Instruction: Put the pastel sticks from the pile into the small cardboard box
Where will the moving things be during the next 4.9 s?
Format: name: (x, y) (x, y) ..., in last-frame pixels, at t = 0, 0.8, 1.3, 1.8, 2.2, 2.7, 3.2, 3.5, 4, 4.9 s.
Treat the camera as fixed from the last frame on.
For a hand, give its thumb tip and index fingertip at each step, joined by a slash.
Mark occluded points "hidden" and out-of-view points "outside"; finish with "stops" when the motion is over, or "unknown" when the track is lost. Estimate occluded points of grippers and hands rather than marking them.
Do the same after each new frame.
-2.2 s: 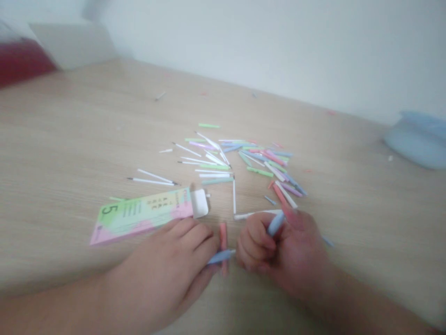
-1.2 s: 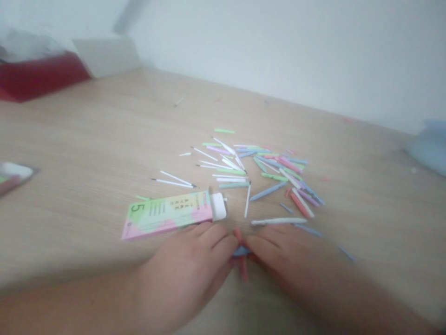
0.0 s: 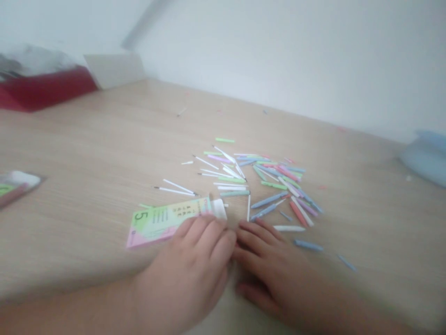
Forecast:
green and pink cardboard box: (174, 220) (178, 243) (176, 245) (176, 245) (174, 253) (202, 273) (192, 252) (180, 247) (174, 249) (173, 249)
short pink pen section: (247, 256) (262, 224) stops
white pen: (284, 228) (281, 220) (285, 219) (278, 217) stops
blue pen cap: (308, 246) (311, 237) (312, 234) (300, 228) stops
left hand: (225, 253)/(232, 240) (230, 257)/(230, 243) (225, 275)/(233, 261) (226, 284)/(244, 239) (238, 299)/(238, 246) outside/(258, 293) (248, 322)/(237, 281) (234, 301)/(228, 274) (240, 299)/(229, 274) (242, 302)/(230, 271)
right hand: (238, 292)/(223, 247) (290, 248)/(286, 210) (311, 260)/(320, 222) (280, 231)/(280, 196) (281, 226)/(282, 193) (281, 227)/(282, 193) (281, 228)/(282, 194) (282, 228)/(282, 193) (286, 212)/(282, 190) (265, 167)/(264, 167)

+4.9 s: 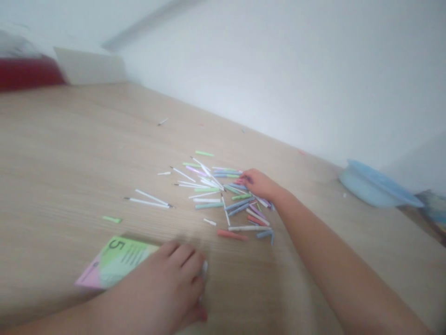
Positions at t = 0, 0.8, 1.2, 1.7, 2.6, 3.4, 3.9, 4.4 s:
white pen: (249, 228) (249, 228) (249, 228) (249, 228) (242, 216) (241, 219) (248, 212) (250, 214)
right hand: (240, 181)/(238, 181) (246, 196)/(239, 197) (260, 215)/(247, 207) (257, 244)/(255, 220) (251, 219)/(245, 213) (253, 219)/(246, 218) (257, 215)/(252, 209) (273, 211)/(277, 224)

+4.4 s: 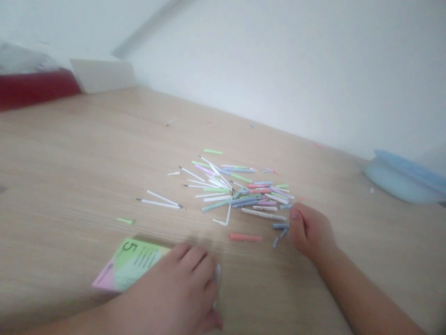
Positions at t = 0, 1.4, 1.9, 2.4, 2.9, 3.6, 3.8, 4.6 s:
pink pen barrel: hidden hidden hidden hidden hidden (269, 216) (267, 197) hidden
left hand: (224, 323)/(208, 291) (233, 320)/(210, 297) (230, 315)/(209, 290) (228, 315)/(209, 291) (227, 318)/(209, 294) stops

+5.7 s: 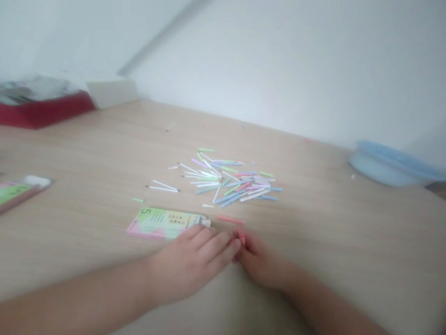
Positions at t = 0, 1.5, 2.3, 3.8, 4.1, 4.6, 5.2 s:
pink pen barrel: (242, 238) (259, 245) (264, 249) (266, 244) (261, 250) (263, 254) (270, 234)
thin white pen refill: hidden (235, 244) (237, 244) (237, 240) (236, 244) (233, 238) (246, 220)
left hand: (221, 261)/(238, 244) (230, 247)/(231, 248) (229, 245)/(228, 248) (231, 242)/(235, 244) (229, 244)/(230, 244) (230, 247)/(233, 215) (234, 236)/(240, 227)
right hand: (229, 241)/(229, 252) (238, 239)/(236, 243) (238, 246)/(237, 248) (246, 243)/(237, 233) (237, 249)/(233, 247) (238, 250)/(230, 250) (248, 221)/(246, 220)

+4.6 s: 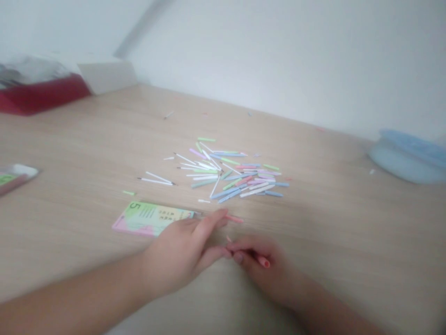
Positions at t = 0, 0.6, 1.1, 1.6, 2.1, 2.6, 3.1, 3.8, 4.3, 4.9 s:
short pink pen section: (231, 218) hidden hidden (228, 237) (224, 233) (220, 225) (218, 221) (226, 213) (227, 224) (228, 234)
pink pen barrel: (262, 261) (272, 236) (280, 236) (261, 288) (262, 291) (252, 258) (256, 258) (258, 257) (258, 263) (264, 302)
thin white pen refill: (229, 240) (245, 219) (254, 219) (232, 249) (234, 250) (236, 228) (239, 227) (238, 229) (237, 231) (233, 258)
left hand: (225, 249)/(230, 214) (231, 236)/(238, 225) (237, 216)/(243, 213) (233, 207)/(226, 210) (231, 203)/(222, 208) (219, 199)/(217, 207) (222, 205)/(219, 201) (227, 218)/(229, 213) (227, 210)/(227, 206) (232, 209)/(226, 209)
right hand: (233, 254)/(224, 253) (247, 220)/(245, 218) (257, 219)/(254, 216) (235, 269)/(225, 269) (238, 275)/(228, 269) (238, 244)/(230, 243) (238, 243)/(232, 239) (239, 243)/(234, 239) (239, 251)/(232, 249) (240, 285)/(225, 276)

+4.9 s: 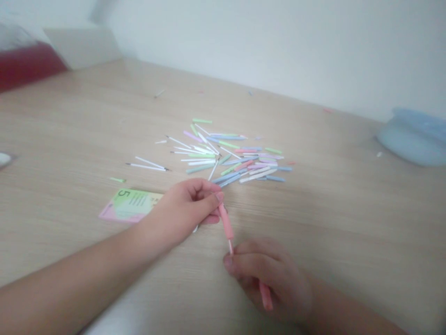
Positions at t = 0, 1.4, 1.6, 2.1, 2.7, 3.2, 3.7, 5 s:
short pink pen section: (226, 221) (232, 213) (230, 210) (231, 215) (230, 217) (224, 211) hidden hidden
pink pen barrel: (266, 295) (255, 245) (265, 234) (271, 233) (260, 252) (253, 257) (260, 249) (257, 245)
left hand: (230, 195)/(224, 195) (230, 214)/(233, 194) (227, 210)/(234, 192) (227, 211)/(235, 194) (226, 213)/(234, 195) (227, 217)/(231, 211) (236, 245)/(239, 242) (234, 249)/(231, 256)
right hand: (239, 274)/(222, 268) (232, 229)/(224, 226) (239, 219)/(233, 214) (247, 217)/(239, 215) (246, 249)/(252, 247) (257, 250)/(250, 252) (245, 249)/(243, 246) (237, 244)/(241, 249)

